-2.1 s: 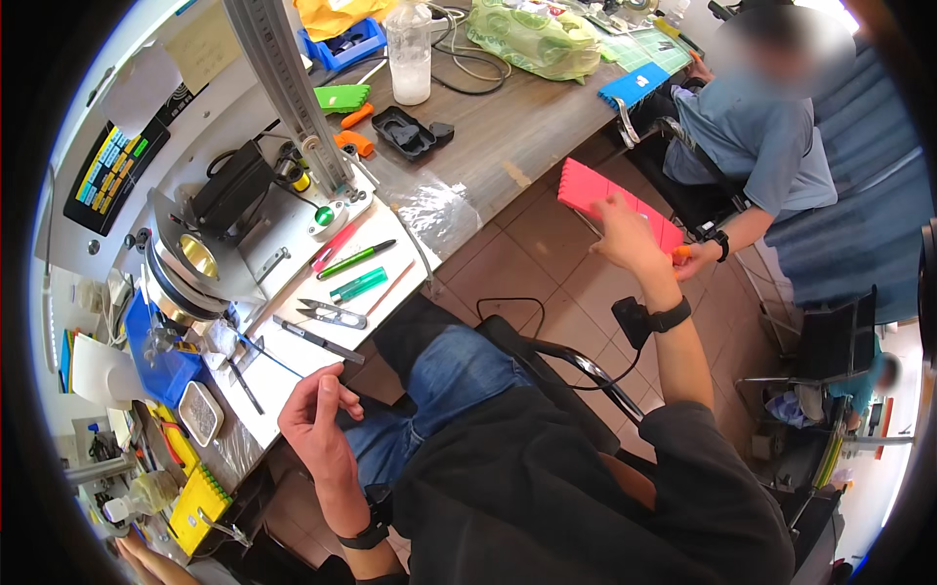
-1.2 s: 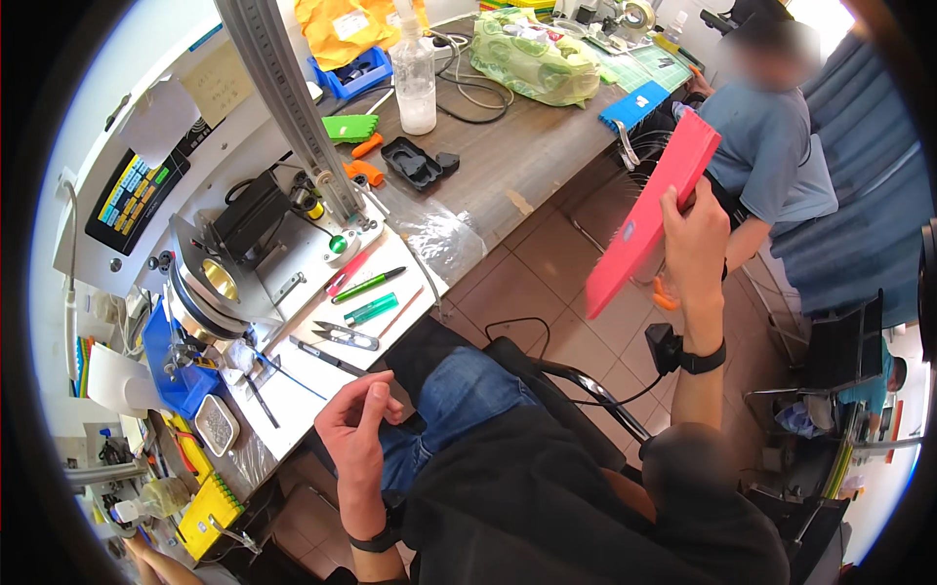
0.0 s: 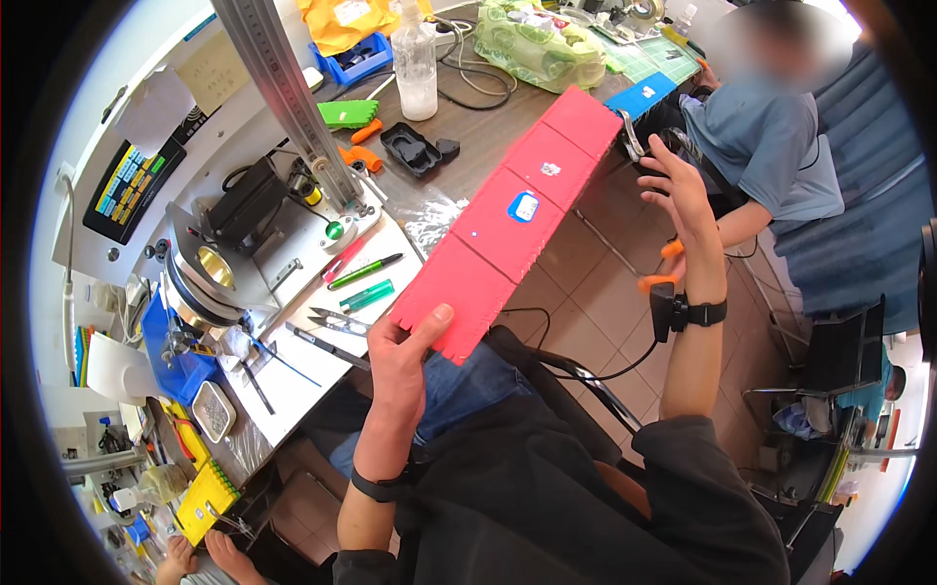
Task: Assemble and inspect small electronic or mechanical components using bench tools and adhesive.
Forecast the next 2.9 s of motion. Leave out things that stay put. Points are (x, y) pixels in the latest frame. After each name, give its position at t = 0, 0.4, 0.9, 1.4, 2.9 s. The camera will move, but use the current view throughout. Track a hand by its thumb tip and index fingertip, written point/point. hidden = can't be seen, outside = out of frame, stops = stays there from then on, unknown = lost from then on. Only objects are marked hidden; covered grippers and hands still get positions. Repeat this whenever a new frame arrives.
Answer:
long red notched board: (508, 221) (533, 223) (546, 192) (535, 192) (272, 28)
left hand: (444, 310)/(446, 296) (449, 301)/(454, 295) (320, 330)/(342, 327) (312, 346)/(333, 346) (157, 128)/(194, 66)
right hand: (655, 139)/(651, 151) (649, 141)/(638, 144) (655, 152)/(653, 162) (650, 154)/(648, 163) (561, 243)/(567, 246)

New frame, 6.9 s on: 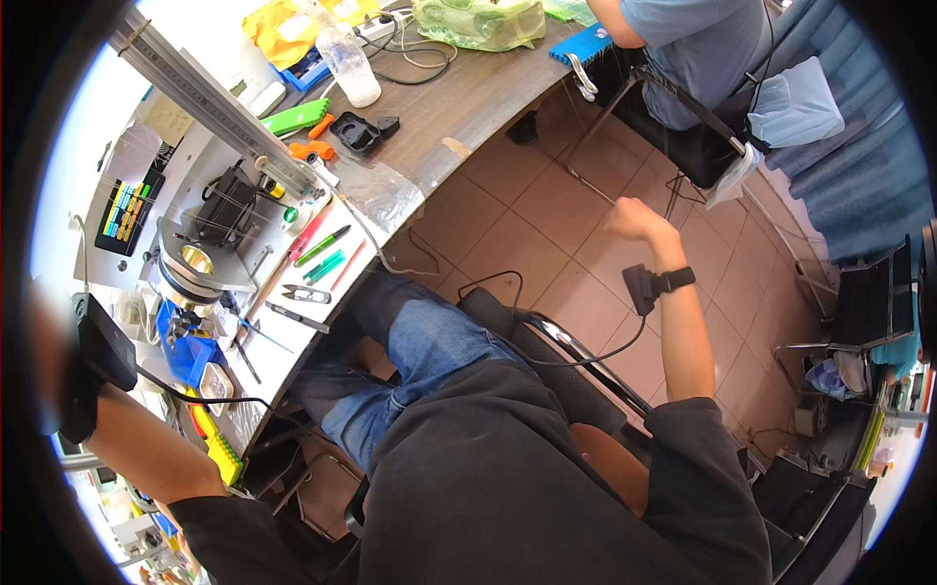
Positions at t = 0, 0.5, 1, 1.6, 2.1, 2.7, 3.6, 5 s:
long red notched board: hidden hidden hidden (521, 40) (491, 110) (490, 136) (469, 140) (469, 140)
right hand: (608, 229)/(618, 228) (612, 213)/(623, 214) (673, 119)/(624, 163) (663, 74)/(621, 66) (556, 113)/(552, 120) (527, 134)/(527, 141) (504, 140)/(510, 146) (212, 176)/(214, 175)

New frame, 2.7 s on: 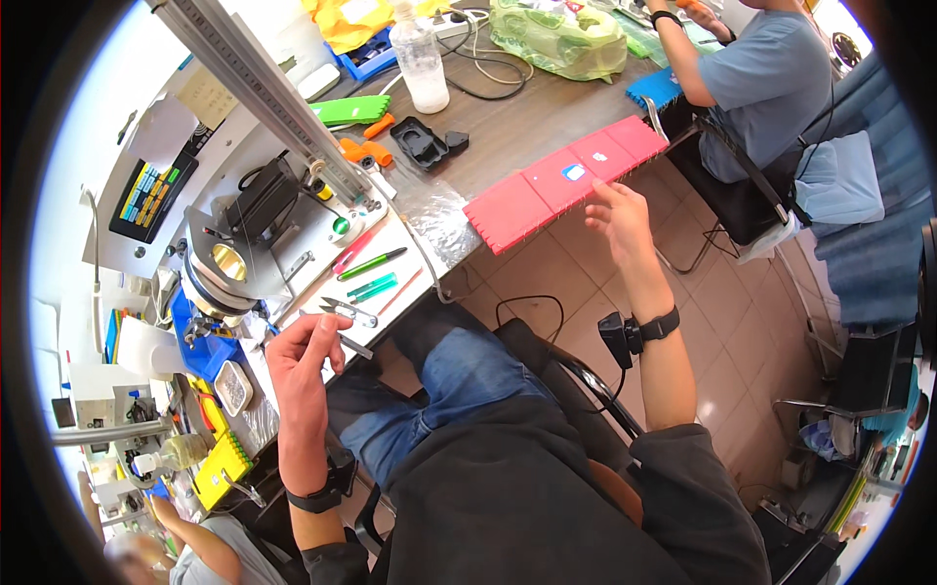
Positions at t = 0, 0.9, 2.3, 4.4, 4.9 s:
long red notched board: (565, 178) (543, 175) stops
right hand: (597, 179)/(593, 183) (570, 178)/(573, 184) (263, 184)/(261, 178) (284, 260)/(288, 255) (258, 265)/(251, 265)

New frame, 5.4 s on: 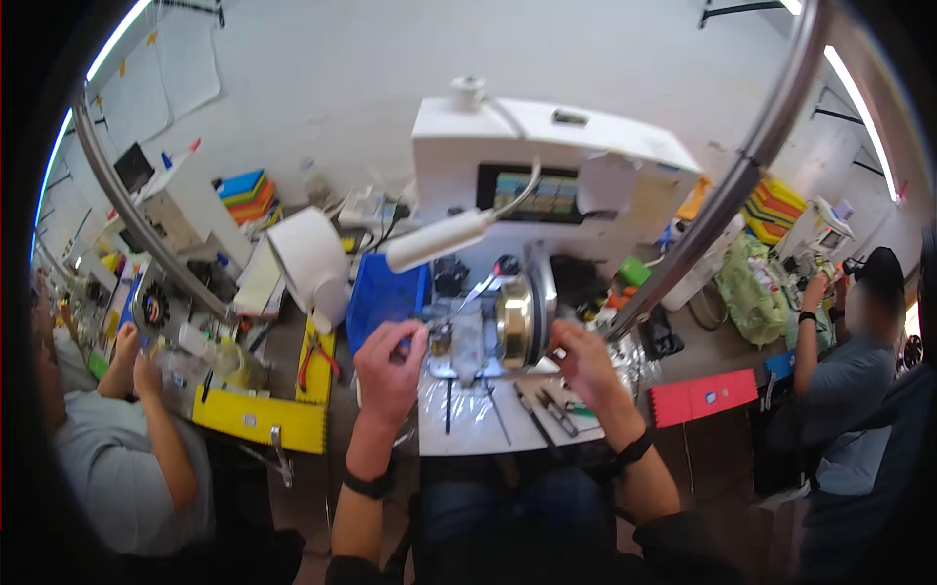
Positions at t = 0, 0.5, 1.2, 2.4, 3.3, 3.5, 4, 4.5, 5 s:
left hand: (421, 335)/(418, 332) (403, 323)/(402, 323) (428, 342)/(427, 338) (438, 346)/(428, 341) (388, 298)/(403, 305) (385, 271)/(404, 272) (394, 264)/(411, 263) (430, 256)/(423, 258) (435, 263)/(434, 273)
right hand: (560, 327)/(546, 323) (549, 328)/(537, 318) (459, 377)/(450, 378) (458, 322)/(447, 307) (459, 318)/(454, 316) (459, 328)/(455, 327) (392, 472)/(387, 438) (403, 463)/(397, 429) (425, 463)/(426, 436)

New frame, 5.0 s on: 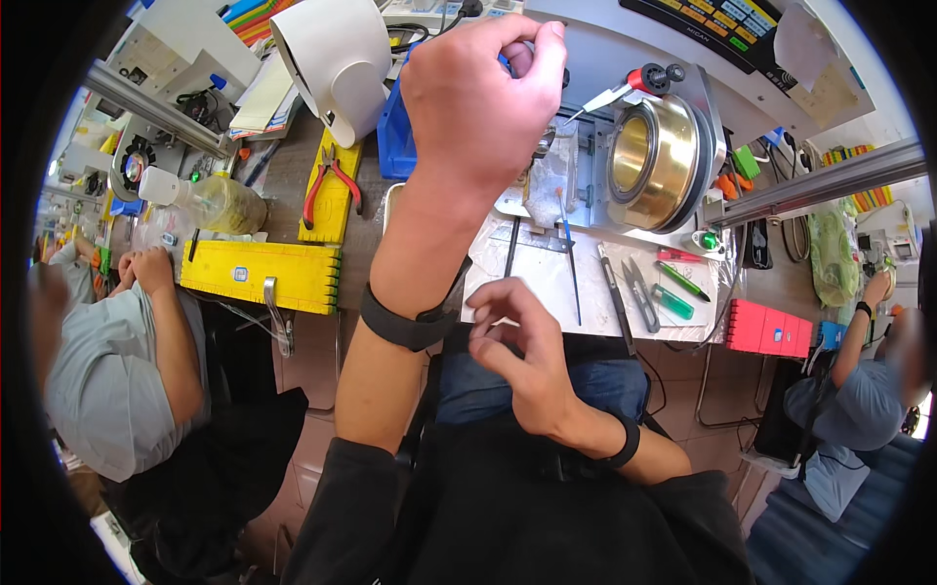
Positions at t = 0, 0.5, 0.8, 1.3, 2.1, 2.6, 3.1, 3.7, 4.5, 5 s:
left hand: (554, 37)/(544, 54) (559, 42)/(545, 44) (578, 51)/(571, 56) (587, 53)/(572, 53) (536, 13)/(544, 21) (547, 17)/(557, 21) (546, 22)/(560, 27) (581, 47)/(589, 64) (531, 18)/(539, 27) (464, 89)/(469, 109)
right hand: (475, 341)/(480, 298) (447, 370)/(471, 366) (419, 456)/(447, 446) (450, 361)/(469, 347) (448, 370)/(469, 364) (461, 372)/(479, 364) (458, 363)/(464, 360) (441, 360)/(459, 355) (469, 359)/(500, 367) (552, 202)/(544, 190)

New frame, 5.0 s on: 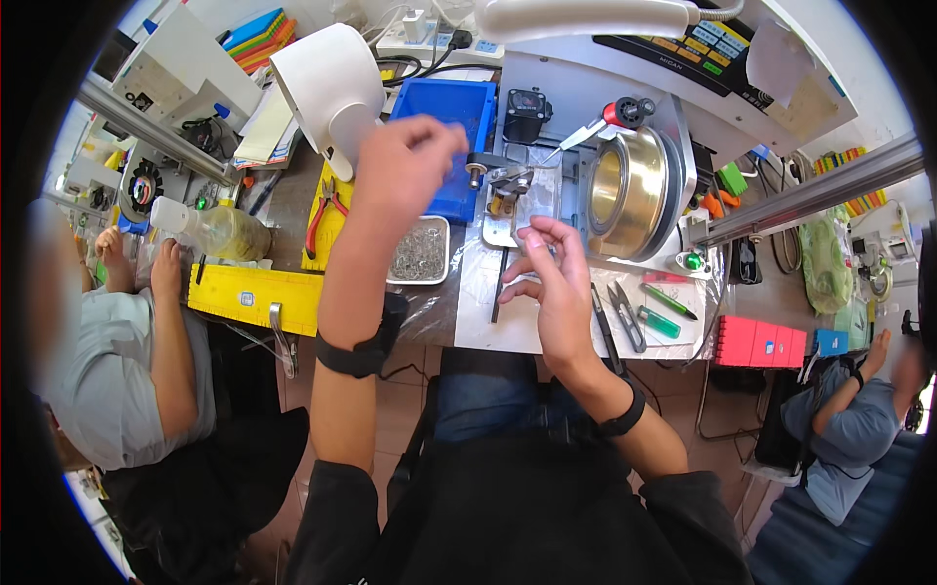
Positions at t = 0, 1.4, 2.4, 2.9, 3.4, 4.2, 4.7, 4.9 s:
left hand: (452, 130)/(457, 148) (508, 211)/(495, 197) (551, 105)/(561, 96) (632, 65)/(634, 90) (514, 137)/(536, 128) (523, 159)/(528, 146) (508, 209)/(536, 192) (503, 187)/(518, 173)
right hand: (534, 236)/(530, 223) (541, 199)/(534, 203) (541, 166)/(533, 169) (539, 165)/(531, 170) (541, 150)/(533, 153) (542, 158)/(538, 155) (547, 188)/(532, 188) (540, 193)/(533, 195)

